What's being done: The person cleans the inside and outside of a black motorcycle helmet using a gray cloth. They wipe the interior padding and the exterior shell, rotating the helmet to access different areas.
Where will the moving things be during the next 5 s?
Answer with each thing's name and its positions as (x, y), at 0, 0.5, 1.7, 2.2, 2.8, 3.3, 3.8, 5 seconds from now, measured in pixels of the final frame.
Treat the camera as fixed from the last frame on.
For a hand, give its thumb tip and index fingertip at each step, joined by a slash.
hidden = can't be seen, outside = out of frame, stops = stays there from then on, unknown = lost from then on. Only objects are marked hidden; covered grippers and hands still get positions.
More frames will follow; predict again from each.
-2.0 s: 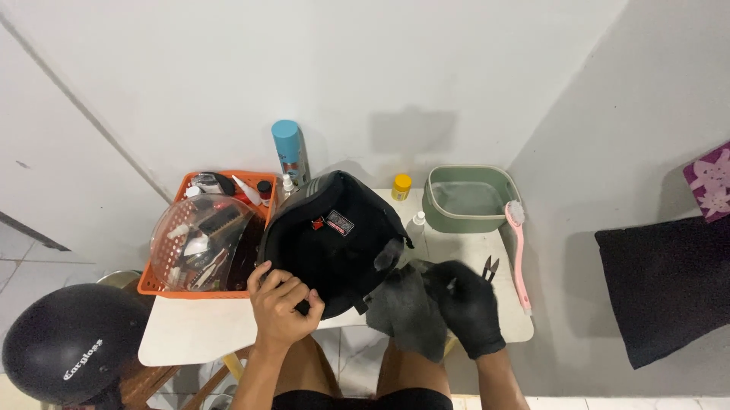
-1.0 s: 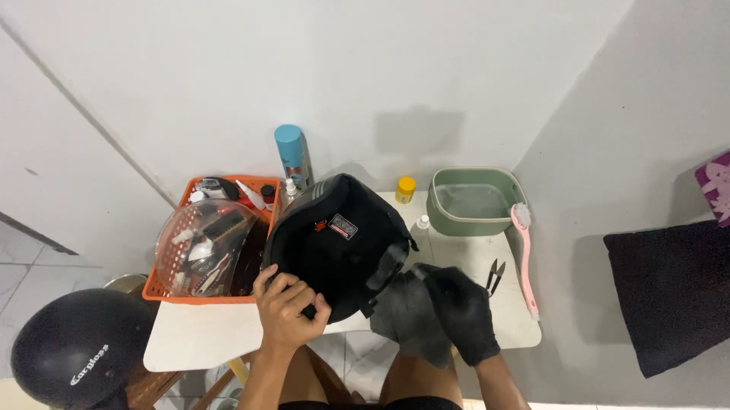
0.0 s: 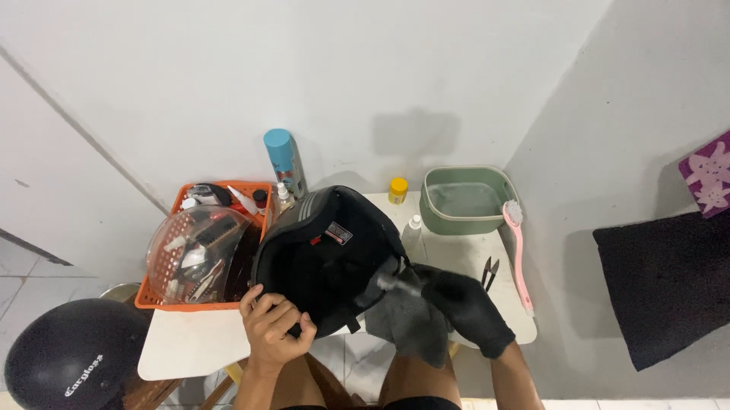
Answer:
dark helmet with gray stripes and black padding: (327, 260) (327, 259) (324, 256) (330, 238) (333, 235) (333, 234) (331, 236) (325, 236)
clear toothbrush: (405, 286) (397, 291) (407, 276) (387, 284) (399, 273) (399, 273) (383, 292) (392, 268)
left hand: (303, 309)/(299, 324) (303, 310)/(299, 324) (300, 305)/(295, 322) (317, 282)/(312, 295) (327, 273)/(321, 287) (324, 273)/(320, 289) (319, 273)/(315, 289) (311, 275)/(308, 293)
right hand: (423, 291)/(413, 271) (419, 287)/(410, 274) (425, 290)/(420, 275) (417, 303)/(413, 290) (417, 297)/(416, 282) (418, 295)/(414, 285) (409, 300)/(406, 283) (452, 264)/(450, 255)

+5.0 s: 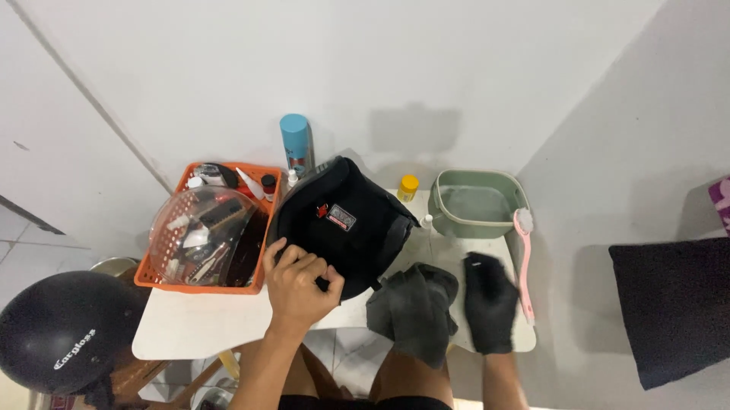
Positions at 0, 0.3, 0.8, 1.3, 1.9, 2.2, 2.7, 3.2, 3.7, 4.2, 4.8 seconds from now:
dark helmet with gray stripes and black padding: (342, 228) (342, 226) (348, 230) (343, 228) (341, 227) (341, 227) (336, 240) (334, 250) (336, 251) (329, 246) (337, 245)
clear toothbrush: (402, 267) (405, 262) (393, 278) (389, 281) (402, 260) (401, 265) (406, 271) (412, 277) (425, 273) (455, 252) (480, 235)
left hand: (325, 267)/(320, 284) (327, 266)/(321, 283) (332, 267)/(326, 283) (328, 266)/(323, 283) (324, 266)/(320, 284) (325, 267)/(321, 283) (311, 283)/(305, 300) (303, 298)/(297, 314) (302, 299)/(297, 315) (299, 295)/(294, 314) (319, 290)/(312, 306)
right hand: (465, 268)/(463, 258) (425, 297)/(427, 271) (421, 295)/(415, 277) (418, 299)/(419, 275) (426, 282)/(419, 270) (426, 285)/(420, 278) (436, 281)/(434, 281) (433, 282)/(424, 279) (440, 279)/(435, 285) (449, 283)/(446, 273) (471, 255)/(487, 239)

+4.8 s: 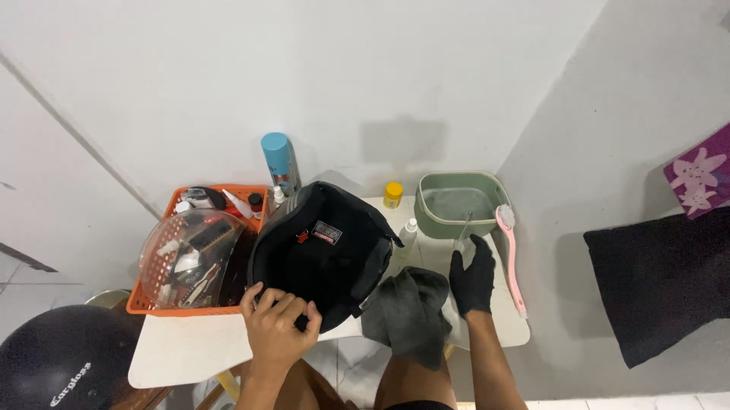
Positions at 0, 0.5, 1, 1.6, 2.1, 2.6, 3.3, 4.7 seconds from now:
gray cloth: (407, 312) (401, 311) (390, 256) (363, 252) (367, 278) (379, 248) (382, 255) (340, 301)
left hand: (307, 301)/(303, 317) (343, 344)/(330, 311) (341, 352)/(321, 325) (348, 351)/(326, 331) (351, 344)/(329, 325) (343, 342)/(325, 321) (345, 350)/(323, 331) (341, 335)/(323, 313)
right hand: (457, 255)/(472, 238) (421, 307)/(426, 291) (384, 248)/(403, 215) (384, 278)/(385, 258) (380, 310)/(375, 293) (394, 279)/(413, 240) (414, 222)/(412, 224) (370, 330)/(370, 303)

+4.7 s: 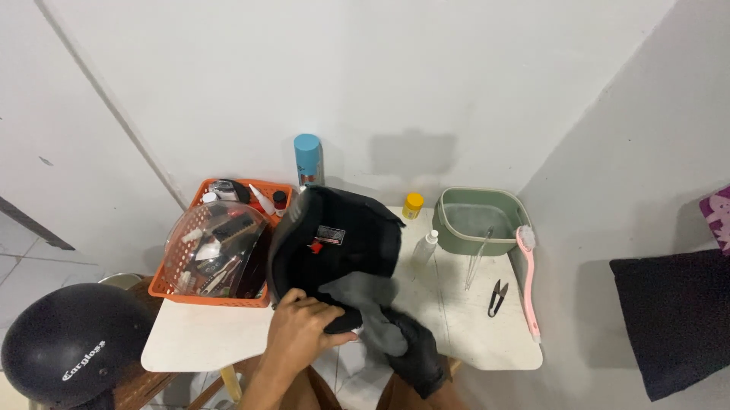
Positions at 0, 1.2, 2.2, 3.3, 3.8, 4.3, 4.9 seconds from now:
gray cloth: (370, 303) (436, 245) (412, 277) (368, 264) (413, 238) (388, 250) (397, 245)
left hand: (356, 339)/(340, 316) (349, 354)/(334, 328) (350, 342)/(334, 318) (351, 341)/(335, 316) (353, 336)/(339, 317) (356, 324)/(343, 306) (356, 328)/(342, 310)
right hand: (383, 339)/(385, 312) (437, 218)/(437, 235) (442, 277)/(437, 266) (364, 265)/(385, 221) (432, 216)/(436, 206) (382, 280)/(407, 256) (389, 257)/(411, 238)

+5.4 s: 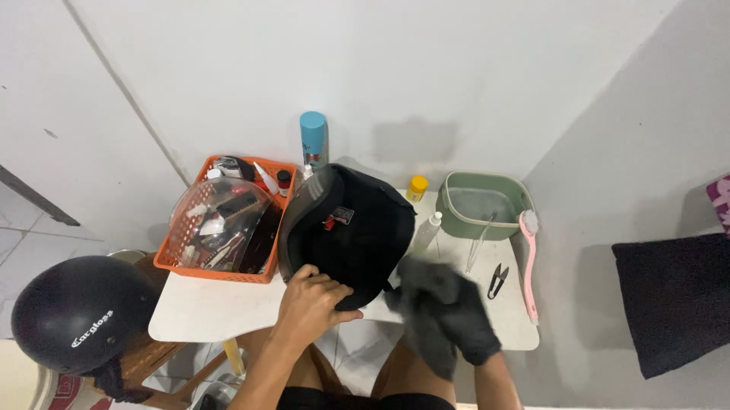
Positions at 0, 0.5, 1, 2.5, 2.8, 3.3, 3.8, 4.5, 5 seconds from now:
gray cloth: (424, 302) (389, 235) (432, 223) (387, 238) (414, 234) (391, 236) (414, 243) (396, 279) (423, 267)
right hand: (421, 291)/(421, 280) (398, 246)/(397, 213) (448, 210)/(461, 190) (389, 238)/(397, 215) (424, 215)/(436, 197) (390, 238)/(394, 214) (427, 217)/(426, 208) (389, 289)/(388, 266) (407, 272)/(408, 251)

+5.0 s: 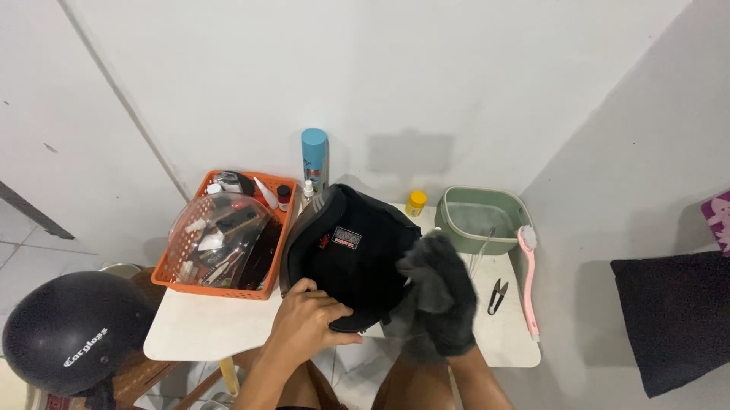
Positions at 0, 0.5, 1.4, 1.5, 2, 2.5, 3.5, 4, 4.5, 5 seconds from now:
dark helmet with gray stripes and black padding: (349, 255) (349, 256) (345, 274) (345, 274) (334, 258) (339, 246) (351, 247) (354, 238) stops
gray cloth: (427, 287) (391, 312) (394, 287) (400, 295) (423, 308) (417, 314) (414, 329) stops
small clear spray bottle with white nozzle: (430, 240) (430, 240) (430, 240) (430, 240) (430, 240) (430, 240) (433, 247) (442, 280) (432, 257) (429, 260)
left hand: (362, 342)/(348, 313) (366, 347)/(349, 322) (357, 363)/(343, 341) (356, 361)/(342, 340) (358, 340)/(339, 320) (371, 317)/(348, 299) (372, 306)/(357, 287) (381, 289)/(365, 273) (382, 290)/(371, 269) (381, 291)/(370, 269)
right hand: (408, 290)/(409, 268) (381, 308)/(381, 294) (407, 250)/(408, 266) (404, 258)/(404, 268) (452, 292)/(442, 268) (410, 313)/(419, 285) (420, 249)/(446, 232) (449, 263)/(464, 235) (419, 257)/(428, 222) (417, 264)/(423, 227)

